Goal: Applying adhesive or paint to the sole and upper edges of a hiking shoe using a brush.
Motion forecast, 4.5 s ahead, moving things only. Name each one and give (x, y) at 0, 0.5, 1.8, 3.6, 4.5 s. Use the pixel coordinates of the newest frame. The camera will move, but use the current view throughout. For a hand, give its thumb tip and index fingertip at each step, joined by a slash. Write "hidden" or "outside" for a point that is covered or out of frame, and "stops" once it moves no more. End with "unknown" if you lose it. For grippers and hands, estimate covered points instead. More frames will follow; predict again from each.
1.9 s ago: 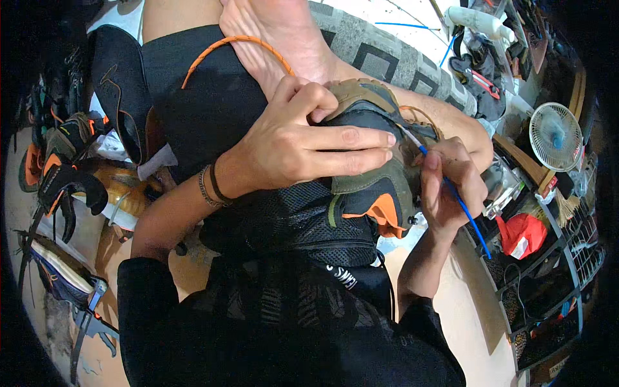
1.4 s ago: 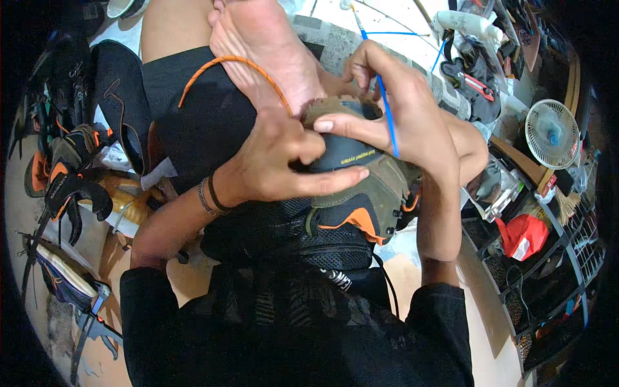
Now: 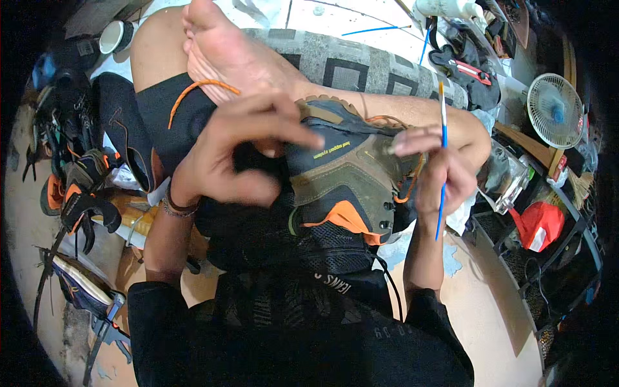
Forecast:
olive and orange hiking shoe: (348, 166) (347, 172) (357, 172) (386, 165) (387, 151)
blue-handled paintbrush: (444, 155) (390, 178) (404, 161) outside outside
left hand: (302, 197)/(328, 144) (328, 139)/(339, 110) (324, 205)/(352, 157) (325, 192)/(373, 171) (338, 177)/(383, 162)
right hand: (423, 169)/(415, 170) (338, 234)/(364, 156) (363, 214)/(374, 148) outside outside

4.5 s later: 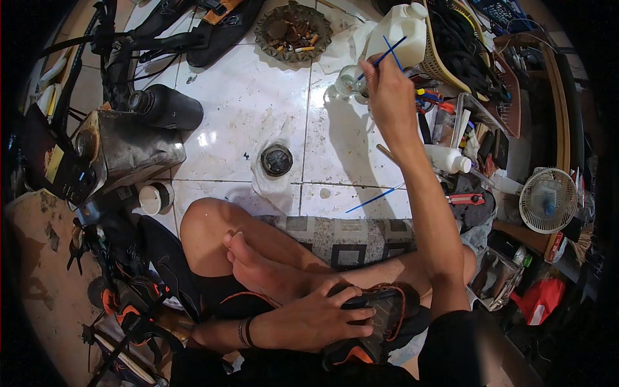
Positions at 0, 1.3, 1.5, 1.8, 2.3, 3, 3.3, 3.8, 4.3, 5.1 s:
olive and orange hiking shoe: (372, 319) (361, 322) (357, 328) (356, 331) (351, 330) (351, 331) (351, 331) (350, 331) (350, 331) (361, 328)
blue-handled paintbrush: (379, 60) (452, 306) (412, 331) (395, 334) (391, 333) (389, 339) (394, 337) (387, 341) (391, 338) (434, 173)
left hand: (338, 338)/(368, 329) (312, 330)/(353, 320) (317, 337)/(348, 326) (326, 342)/(346, 330) (326, 338)/(346, 336) (326, 341)/(348, 338) (326, 340)/(349, 338) (324, 340)/(350, 337) (323, 340)/(350, 337) (325, 338)/(356, 330)
right hand: (359, 65)/(373, 70) (458, 310)/(466, 300) (402, 325)/(413, 323) (379, 328)/(387, 326) (378, 324)/(386, 323) (374, 329)/(380, 329) (375, 328)/(381, 327) (367, 333)/(374, 331) (373, 328)/(378, 327) (418, 170)/(420, 168)

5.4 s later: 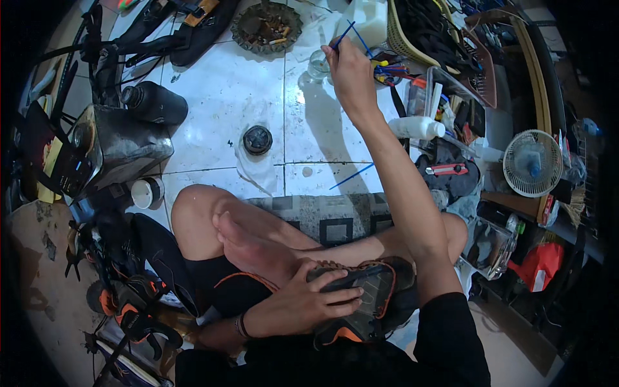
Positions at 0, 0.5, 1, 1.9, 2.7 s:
olive and orange hiking shoe: (363, 298) (362, 299) (360, 298) (355, 302) (349, 305)
blue-handled paintbrush: (339, 41) (334, 40) (331, 32) (442, 262) (394, 303)
left hand: (321, 317)/(357, 304) (329, 316)/(355, 307) (324, 316)/(356, 303) (304, 314)/(360, 295) (317, 318)/(352, 304)
right hand: (321, 49)/(336, 51) (318, 50)/(334, 52) (325, 39)/(339, 43) (439, 261)/(444, 250) (374, 296)/(384, 293)

